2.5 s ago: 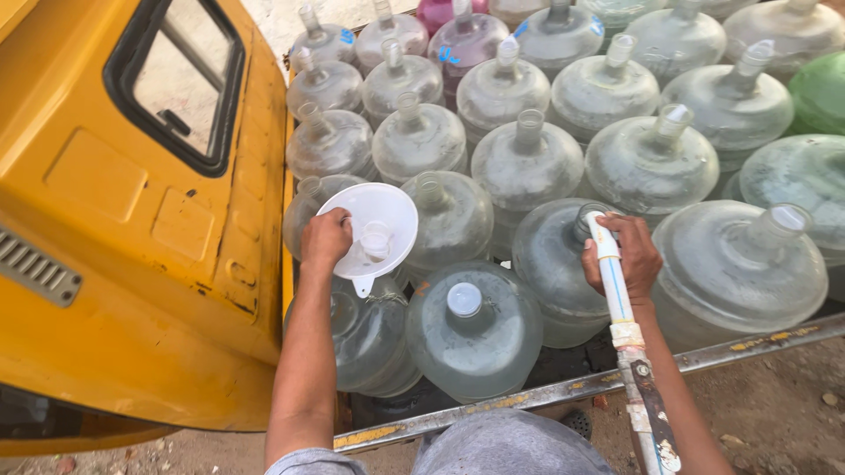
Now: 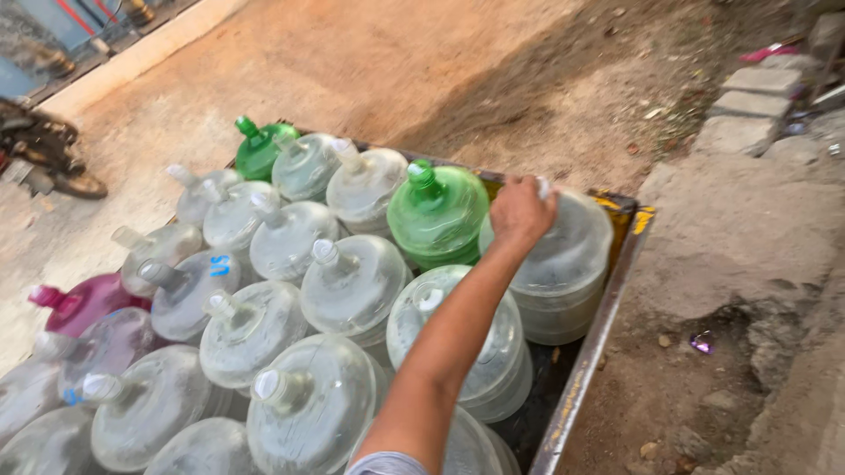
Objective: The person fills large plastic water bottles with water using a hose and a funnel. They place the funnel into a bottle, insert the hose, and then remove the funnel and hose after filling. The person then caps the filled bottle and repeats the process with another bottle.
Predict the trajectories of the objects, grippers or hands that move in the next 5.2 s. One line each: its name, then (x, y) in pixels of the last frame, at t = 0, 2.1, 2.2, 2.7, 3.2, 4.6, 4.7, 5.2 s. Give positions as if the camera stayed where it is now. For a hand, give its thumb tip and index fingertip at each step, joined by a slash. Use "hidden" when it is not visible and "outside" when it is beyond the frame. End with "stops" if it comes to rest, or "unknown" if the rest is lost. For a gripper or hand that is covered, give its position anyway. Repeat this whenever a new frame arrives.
translucent bottle cap: (543, 187) hidden hidden outside outside outside outside outside

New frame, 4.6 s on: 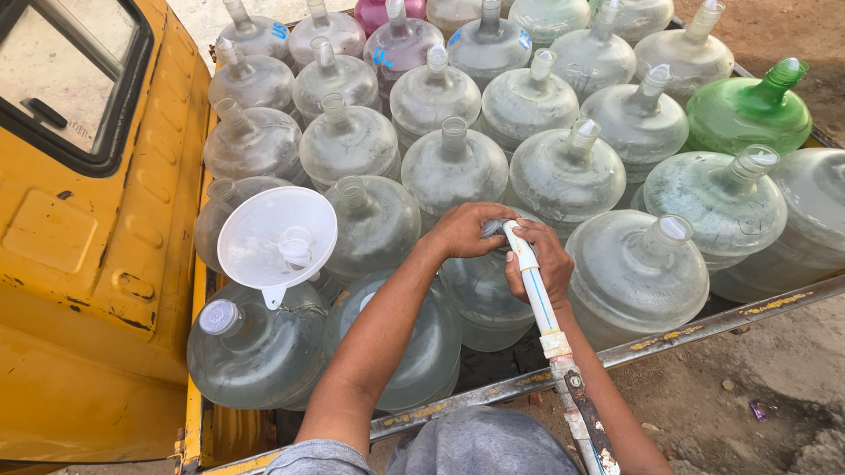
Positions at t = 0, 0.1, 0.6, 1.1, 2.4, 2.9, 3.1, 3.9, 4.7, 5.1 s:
translucent bottle cap: (492, 228) (490, 220) (467, 199) (466, 197) (471, 198) (471, 200) (471, 198) (469, 197) (472, 197) (475, 205)
left hand: (504, 243)/(514, 217) (504, 230)/(518, 204) (453, 161)/(484, 183) (453, 163)/(481, 184) (467, 169)/(490, 186) (469, 172)/(487, 188) (473, 173)/(488, 187) (473, 171)/(484, 186) (481, 181)/(482, 190) (483, 189)/(485, 190)

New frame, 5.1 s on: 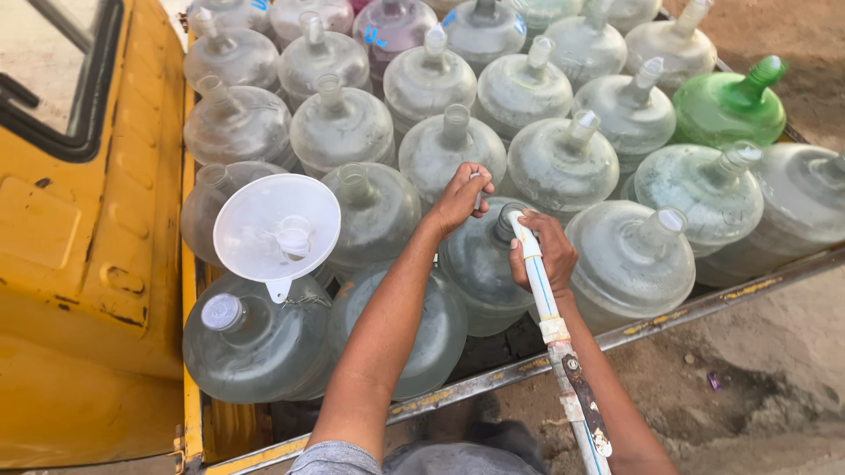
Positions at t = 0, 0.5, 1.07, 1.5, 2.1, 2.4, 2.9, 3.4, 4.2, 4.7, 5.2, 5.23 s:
white pipe hose with valve: (554, 330) (565, 325) (568, 325) (570, 324) (581, 322) (585, 319) (616, 267) (521, 175) (502, 195) stops
translucent bottle cap: (477, 193) (461, 174) (460, 171) (461, 169) (454, 165) (452, 166) (507, 218) (505, 221) stops
left hand: (485, 178)/(486, 178) (473, 166)/(472, 171) (473, 161)/(469, 168) (474, 160)/(470, 167) (470, 156)/(462, 162) (468, 156)/(459, 158) (523, 222)/(499, 205) (528, 222)/(516, 209) (500, 224)/(469, 172) (495, 184)/(498, 173) stops
right hand: (516, 240)/(523, 221) (519, 239)/(525, 220) (520, 237)/(525, 220) (521, 239)/(525, 220) (527, 241)/(530, 220) (526, 240)/(529, 221) (550, 177)/(552, 146) (467, 117)/(467, 94) (458, 136)/(462, 116) (455, 133)/(463, 115) stops

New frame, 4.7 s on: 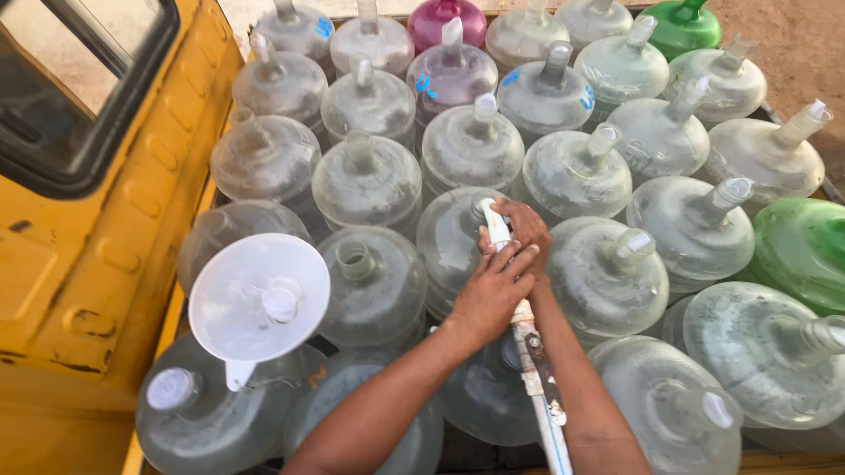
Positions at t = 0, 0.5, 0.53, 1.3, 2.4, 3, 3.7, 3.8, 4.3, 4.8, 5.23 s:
left hand: (516, 296)/(523, 285) (516, 290)/(521, 279) (516, 289)/(521, 279) (515, 290)/(521, 281) (514, 287)/(518, 281) (514, 289)/(520, 279) (513, 287)/(517, 280) (513, 288)/(518, 280) (516, 289)/(521, 280) (579, 243)/(576, 206) (561, 207)/(554, 181)
right hand: (484, 226)/(497, 209) (478, 223)/(493, 205) (478, 223)/(493, 205) (473, 227)/(485, 206) (474, 226)/(484, 205) (475, 226)/(485, 205) (475, 226)/(485, 206) (475, 225)/(485, 206) (474, 227)/(485, 205) (475, 224)/(484, 198) (475, 224)/(484, 198)

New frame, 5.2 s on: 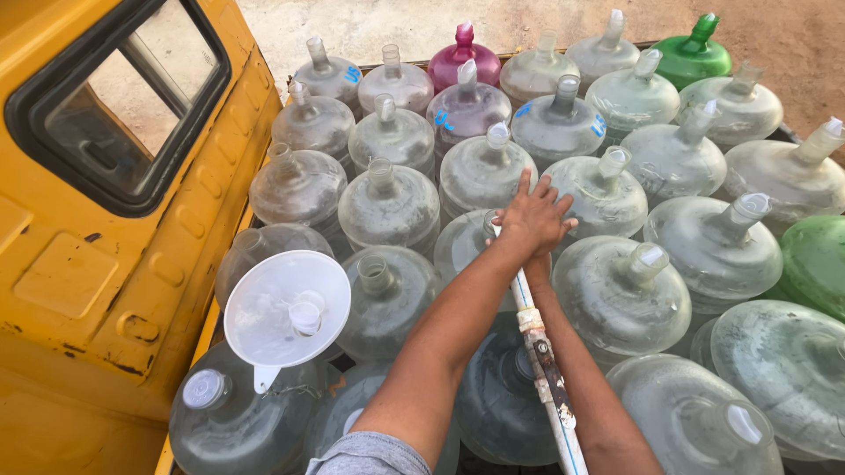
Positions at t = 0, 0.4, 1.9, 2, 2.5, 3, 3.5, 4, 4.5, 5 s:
white pipe hose with valve: (531, 321) (531, 324) (536, 323) (535, 323) (535, 323) (536, 323) (536, 323) (534, 324) (540, 353) (533, 341)
translucent bottle cap: (650, 257) (650, 257) (650, 257) (650, 257) (650, 257) (650, 257) (650, 257) (650, 257) (656, 256) (572, 279)
left hand: (573, 225)/(565, 201) (541, 283)/(540, 262) (541, 285)/(543, 276) (542, 285)/(544, 276) (540, 285)/(542, 276) (541, 285)/(543, 276) (541, 284)/(543, 278) (542, 289)/(543, 272) (659, 268)/(649, 249) (557, 267)/(578, 261)

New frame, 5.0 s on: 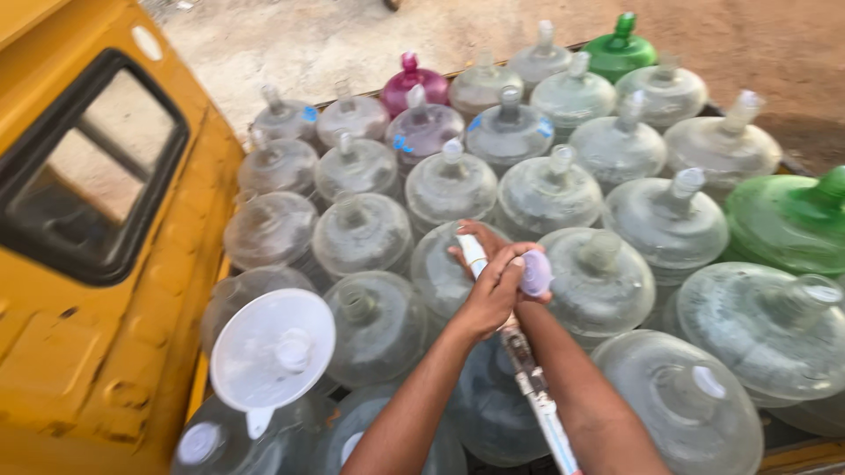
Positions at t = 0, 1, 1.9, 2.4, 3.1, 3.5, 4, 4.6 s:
translucent bottle cap: (535, 273) (484, 271) (494, 286) (510, 291) stops
left hand: (520, 265)/(538, 255) (475, 258)/(491, 257) (516, 296)/(494, 263) (529, 295)/(517, 271) (524, 293)/(520, 273) (528, 293)/(523, 278) stops
right hand: (453, 249)/(462, 229) (461, 251)/(469, 231) (457, 252)/(465, 228) (455, 250)/(462, 230) (447, 267)/(457, 228) (453, 249)/(461, 229) stops

